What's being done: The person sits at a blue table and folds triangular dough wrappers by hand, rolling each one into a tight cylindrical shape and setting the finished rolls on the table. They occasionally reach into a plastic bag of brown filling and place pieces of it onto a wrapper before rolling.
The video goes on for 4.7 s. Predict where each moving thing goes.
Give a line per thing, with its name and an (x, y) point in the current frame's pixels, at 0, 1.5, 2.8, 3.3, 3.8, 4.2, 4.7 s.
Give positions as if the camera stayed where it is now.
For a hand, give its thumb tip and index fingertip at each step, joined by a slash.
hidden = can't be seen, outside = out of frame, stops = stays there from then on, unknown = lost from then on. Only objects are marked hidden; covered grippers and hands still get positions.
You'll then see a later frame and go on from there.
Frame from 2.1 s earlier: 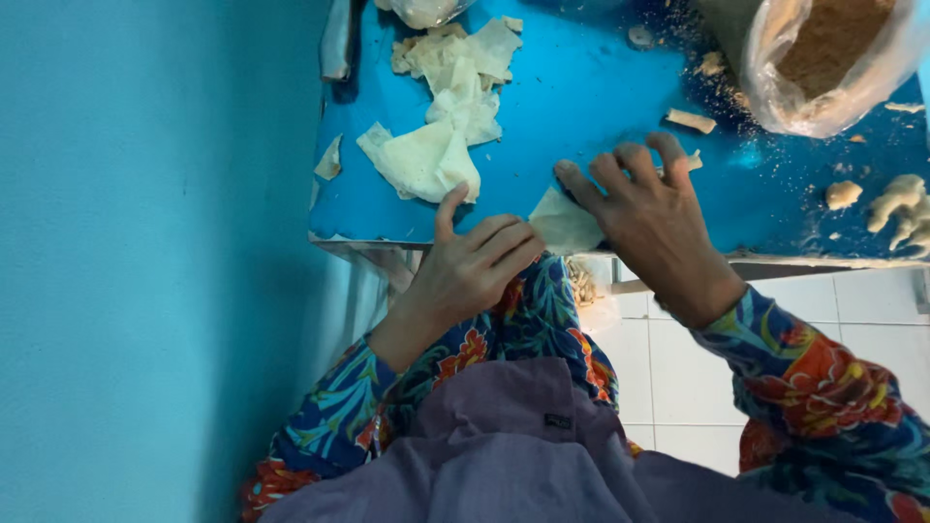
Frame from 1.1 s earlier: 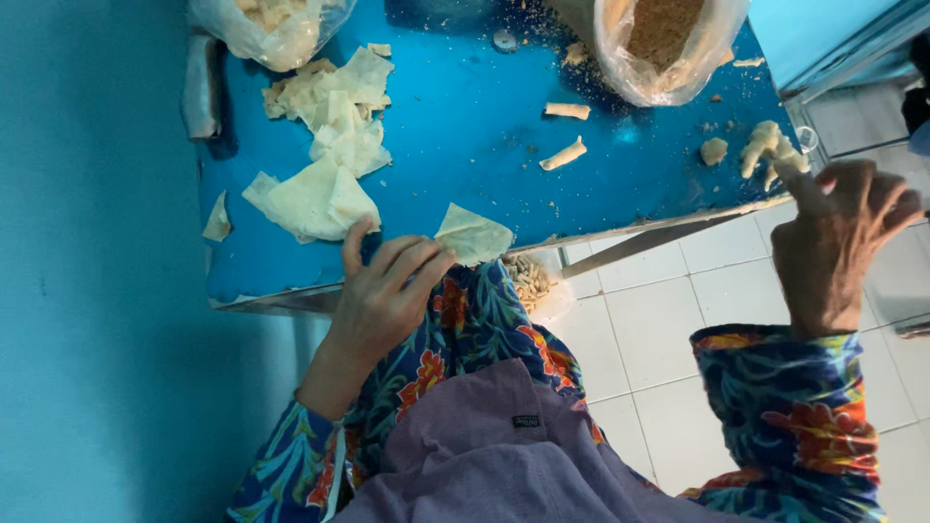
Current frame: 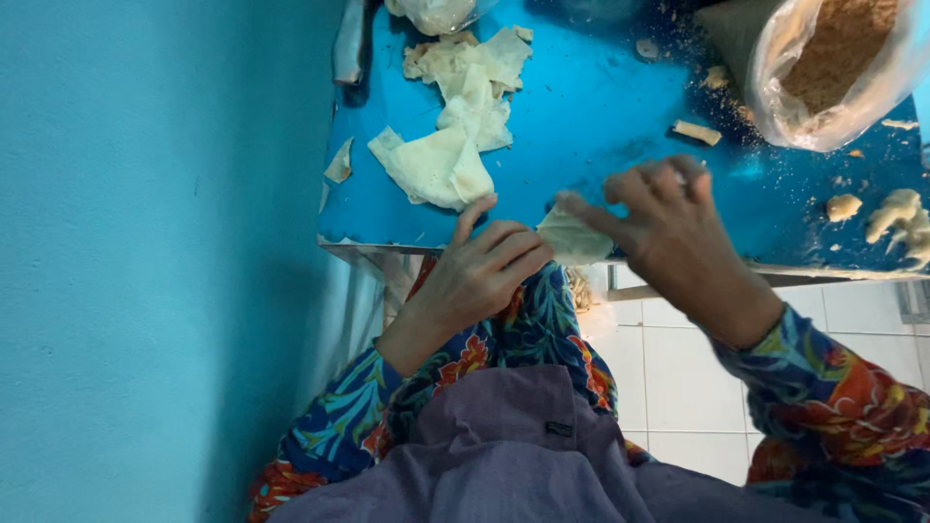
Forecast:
triangular dough wrapper: (574, 237) (580, 242) (546, 243) (555, 255) (556, 255) (559, 251) (556, 247)
left hand: (533, 262)/(548, 253) (531, 267)/(546, 261) (528, 267)/(530, 260) (528, 263)/(530, 267) (543, 280)/(547, 269) (550, 280)/(558, 266) (541, 253)/(554, 254)
right hand: (620, 229)/(570, 197) (759, 70)/outside (578, 269)/(576, 229) (596, 271)/(598, 255) (598, 281)/(578, 274) (587, 280)/(609, 232) (570, 257)/(560, 175)

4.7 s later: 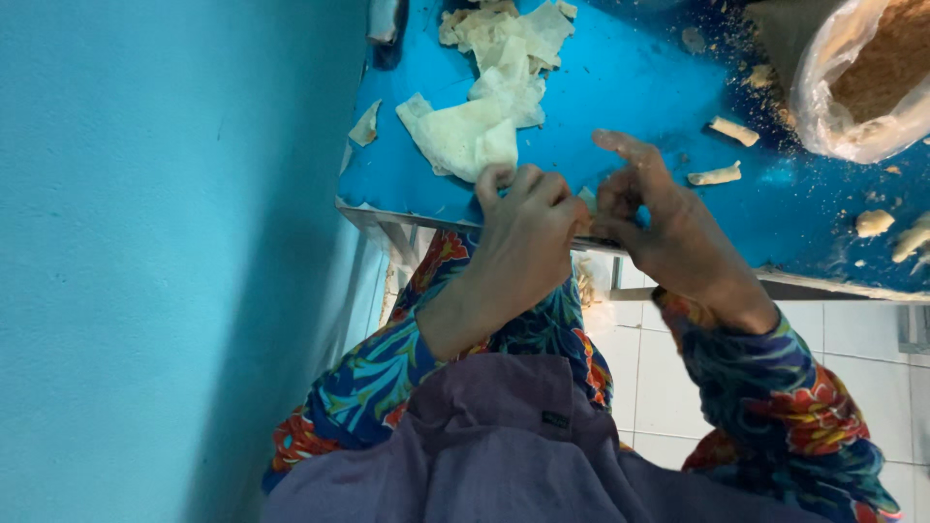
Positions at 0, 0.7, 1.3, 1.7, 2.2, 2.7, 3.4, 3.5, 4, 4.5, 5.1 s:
triangular dough wrapper: (587, 214) (592, 209) (599, 200) (599, 199) (597, 191) (720, 140) stops
triangular dough wrapper: hidden hidden hidden hidden hidden hidden (497, 139) (490, 139) (590, 156) (621, 193) (619, 205)
left hand: (567, 224)/(581, 225) (563, 214)/(573, 206) (569, 223)/(572, 214) (566, 224)/(558, 225) (568, 213)/(552, 201) (567, 166)/(544, 88) (473, 145)/(474, 106) (462, 139)/(469, 98) (583, 161)/(569, 101) (606, 185)/(602, 167) (610, 229)/(592, 187)
right hand: (597, 230)/(598, 140) (608, 220)/(606, 160) (622, 224)/(626, 183) (625, 214)/(626, 154) (638, 225)/(624, 179) (645, 188)/(637, 116) (515, 192)/(562, 78) (508, 146)/(528, 53) (615, 134)/(619, 74) (625, 192)/(662, 89) (684, 149)/(726, 58)

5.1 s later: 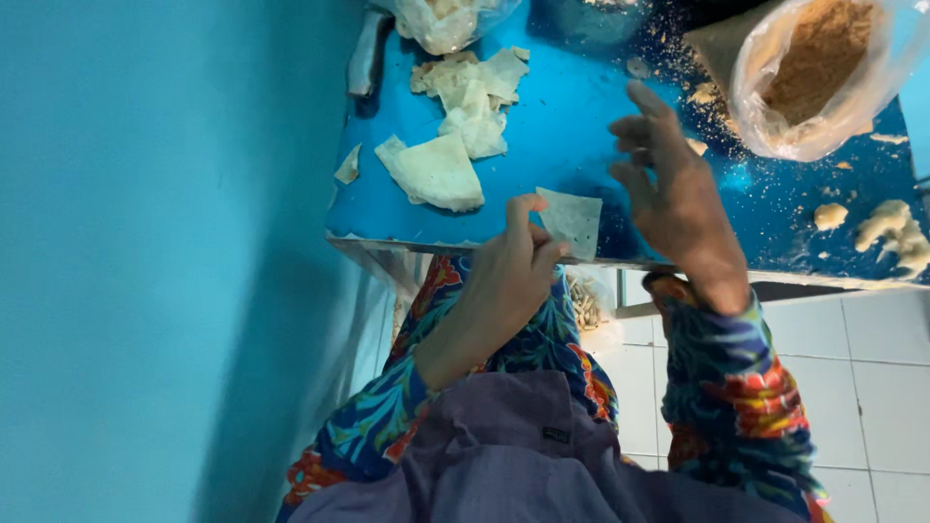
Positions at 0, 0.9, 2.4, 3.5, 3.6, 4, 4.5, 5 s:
left hand: (565, 244)/(547, 208) (563, 266)/(566, 240) (569, 220)/(574, 206) (556, 259)/(552, 231) (555, 258)/(553, 229) (552, 259)/(551, 237) (536, 255)/(533, 239) (535, 261)/(532, 234)
right hand: (619, 169)/(635, 92) (828, 265)/(790, 237) (606, 218)/(626, 148) (603, 222)/(570, 184) (613, 219)/(581, 180) (788, 122)/(761, 107) (735, 62)/outside (768, 65)/(803, 29)

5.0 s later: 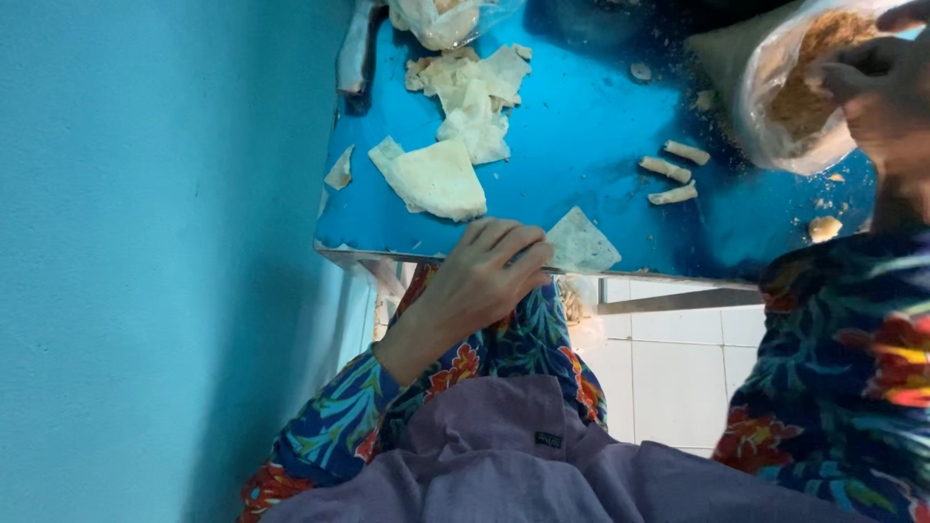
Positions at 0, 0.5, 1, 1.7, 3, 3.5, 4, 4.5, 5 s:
triangular dough wrapper: (581, 243) (558, 239) (578, 244) (575, 239) (579, 239) (575, 226) (577, 221) (576, 225) (578, 208)
left hand: (547, 279)/(547, 253) (545, 253)/(531, 246) (558, 257)/(545, 248) (562, 276)/(573, 260) (558, 237)/(560, 246) (555, 240)/(555, 236) (555, 244)/(566, 220) (548, 240)/(547, 242) (588, 217)/(569, 147)
right hand: (783, 85)/(816, 50) (562, 252)/(575, 208) (619, 252)/(633, 208) (601, 264)/(609, 209) (592, 241)/(586, 184) (599, 248)/(596, 213) (601, 242)/(603, 198) (618, 259)/(597, 213) (630, 250)/(590, 177)

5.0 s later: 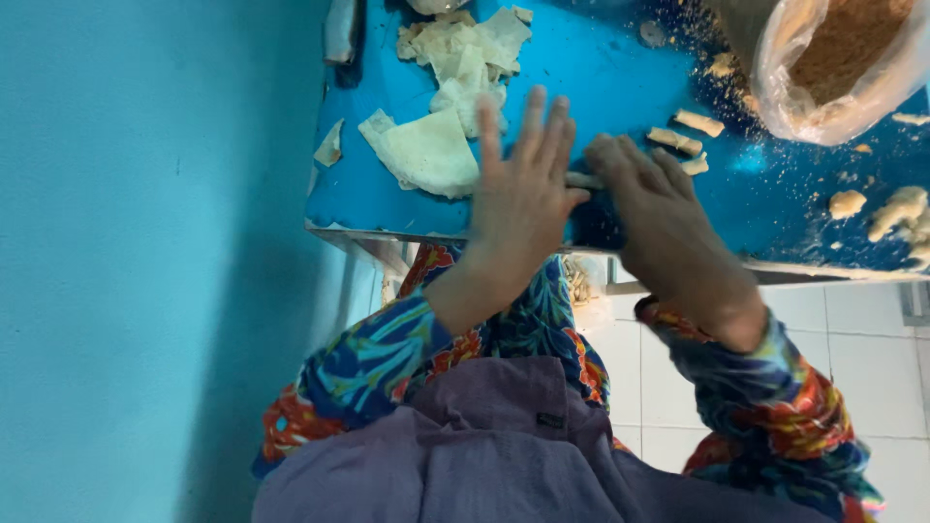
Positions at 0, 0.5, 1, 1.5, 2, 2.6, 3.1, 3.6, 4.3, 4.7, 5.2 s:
triangular dough wrapper: (583, 180) (645, 154) (662, 155) stops
triangular dough wrapper: hidden (441, 152) (436, 145) (568, 177) (572, 212) (569, 215) (569, 219) (566, 210) (576, 215) (574, 216) (554, 212)
left hand: (592, 190)/(573, 114) (409, 158)/(397, 117) (407, 144)/(376, 87) (473, 175)/(468, 133) (541, 249)/(560, 233) (541, 258)/(546, 230) (540, 254)/(547, 228) (540, 255)/(545, 231) (543, 245)/(541, 224) (542, 251)/(543, 234) (544, 253)/(544, 233)
right hand: (637, 224)/(594, 146) (663, 144)/(674, 87) (465, 144)/(476, 85) (604, 191)/(587, 181) outside/(926, 223) outside/(899, 267) (596, 221)/(553, 185) (620, 248)/(552, 218) (771, 49)/(797, 39) (824, 28)/outside (553, 222)/(559, 178)

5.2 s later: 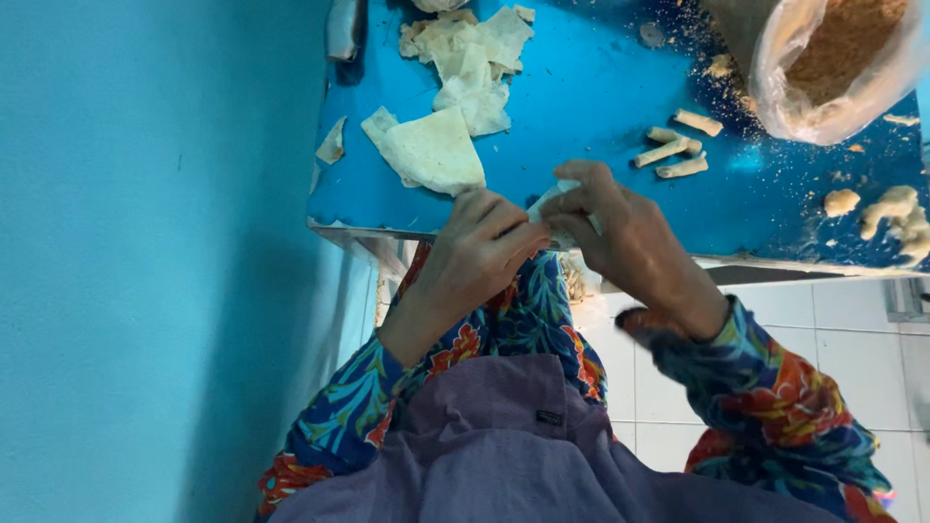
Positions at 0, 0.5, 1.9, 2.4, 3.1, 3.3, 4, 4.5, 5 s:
triangular dough wrapper: (555, 208) (570, 214) (570, 194) (565, 200) (568, 187) (565, 187) (553, 171) hidden hidden
left hand: (546, 248)/(546, 228) (532, 244)/(546, 229) (555, 222)/(553, 225) (558, 191)/(549, 197) (542, 212)/(539, 218) (540, 221)/(536, 213) (532, 156)/(530, 98) (672, 176)/(681, 124) (671, 155)/(676, 141)
right hand: (554, 218)/(561, 173) (615, 220)/(628, 163) (588, 229)/(592, 171) (584, 205)/(580, 140) (590, 204)/(587, 162) (591, 215)/(580, 180) (566, 180)/(573, 117) (709, 124)/(720, 67) (712, 139)/(714, 89)

